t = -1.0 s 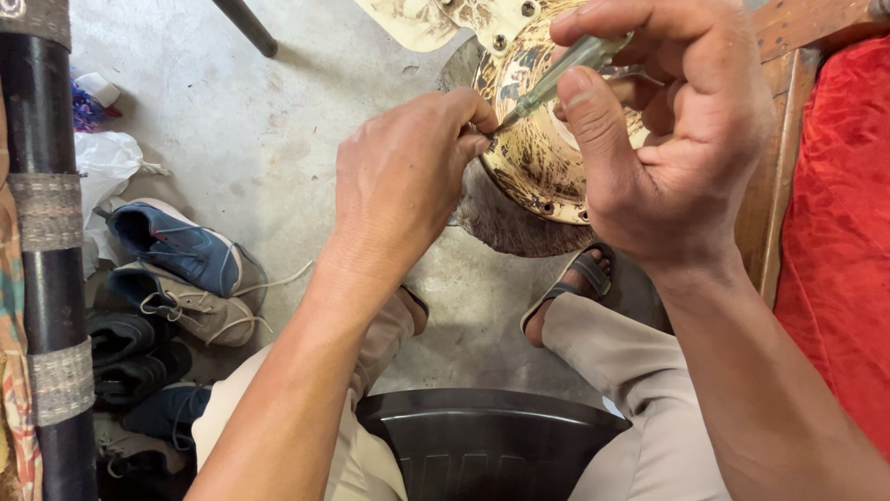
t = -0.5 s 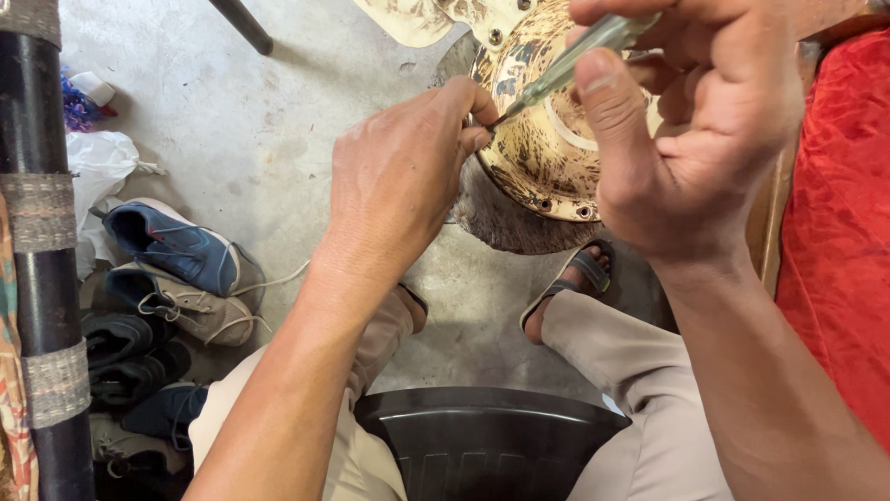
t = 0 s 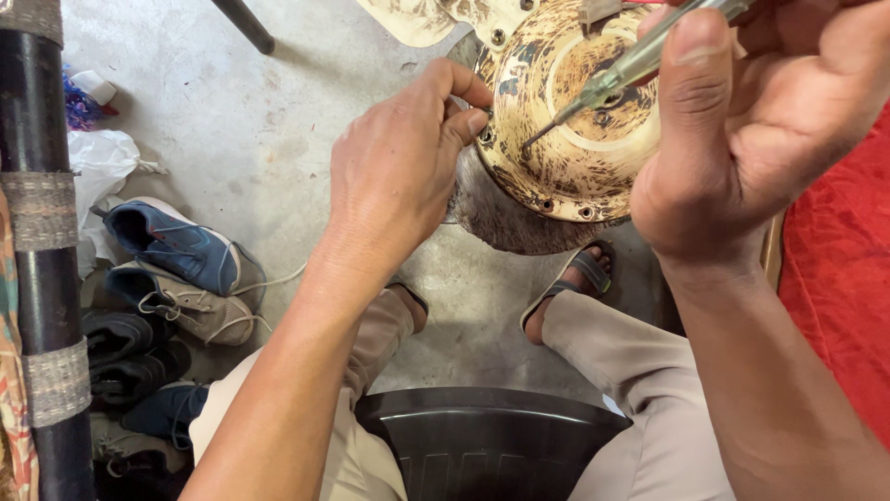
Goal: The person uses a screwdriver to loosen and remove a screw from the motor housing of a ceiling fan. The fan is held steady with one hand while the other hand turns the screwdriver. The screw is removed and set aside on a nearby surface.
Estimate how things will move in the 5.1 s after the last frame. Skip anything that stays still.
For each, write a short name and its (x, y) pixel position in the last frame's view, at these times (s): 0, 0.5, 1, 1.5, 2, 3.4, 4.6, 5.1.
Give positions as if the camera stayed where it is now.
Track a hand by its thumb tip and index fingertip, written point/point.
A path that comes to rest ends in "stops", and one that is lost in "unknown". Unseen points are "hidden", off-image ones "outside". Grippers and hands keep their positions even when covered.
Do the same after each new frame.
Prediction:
clear green-handled tester screwdriver: (633, 65) (637, 100) (633, 108) (636, 106) (645, 103) (648, 118) hidden (338, 97)
small metal screw: (488, 117) (503, 92) (527, 77) (526, 77) (535, 70) (542, 72) (219, 64) hidden
left hand: (482, 115)/(472, 97) (482, 78)/(495, 76) (504, 78)/(505, 61) (509, 82)/(505, 53) (515, 90)/(519, 53) (519, 80)/(517, 33) (659, 176)/(644, 156) (658, 170)/(636, 154)
right hand: (697, 27)/(696, 11) (565, 120)/(560, 95) (545, 115)/(568, 99) (543, 111)/(570, 95) (564, 104)/(575, 73) (561, 117)/(583, 88) (245, 68)/(261, 58) outside

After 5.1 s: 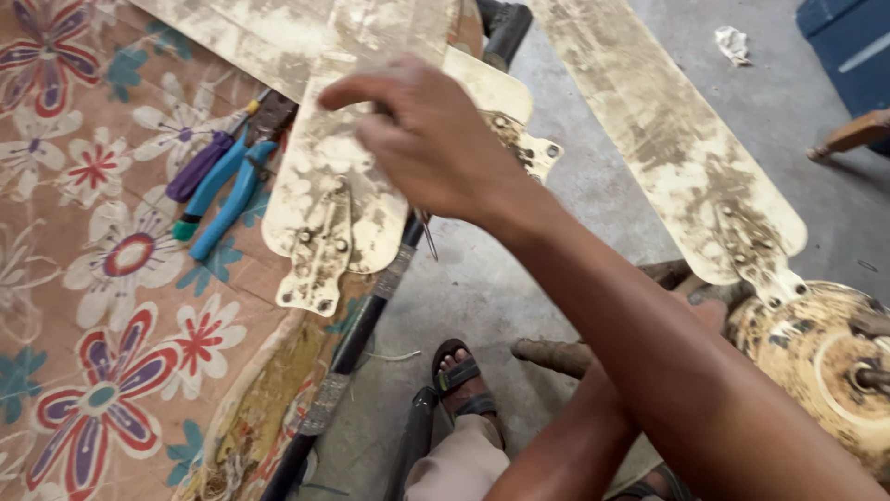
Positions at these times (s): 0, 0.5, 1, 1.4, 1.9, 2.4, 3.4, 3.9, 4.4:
clear green-handled tester screwdriver: (423, 223) (719, 147) (817, 130) (753, 120) (775, 108) (821, 100) (739, 174) (730, 191) (656, 232)
cream ceiling fan motor with one blade: (832, 372) (832, 372) (832, 372) (832, 372) (832, 372) (618, 187) (595, 216) (566, 209) (549, 188)
left hand: (667, 295)/(647, 276) (577, 244)/(580, 212) (546, 223)/(549, 170) (542, 229)/(544, 175) (561, 236)/(526, 187) (567, 253)/(516, 204) (545, 291)/(489, 220) (485, 220)/(446, 167) (479, 181)/(434, 149)
right hand: (367, 118)/(328, 105) (737, 134)/(790, 86) (835, 147)/outside (768, 114)/(809, 108) (795, 95)/(842, 68) (812, 81)/(842, 44) (714, 173)/(718, 148) (712, 195)/(707, 169) (655, 265)/(656, 207)

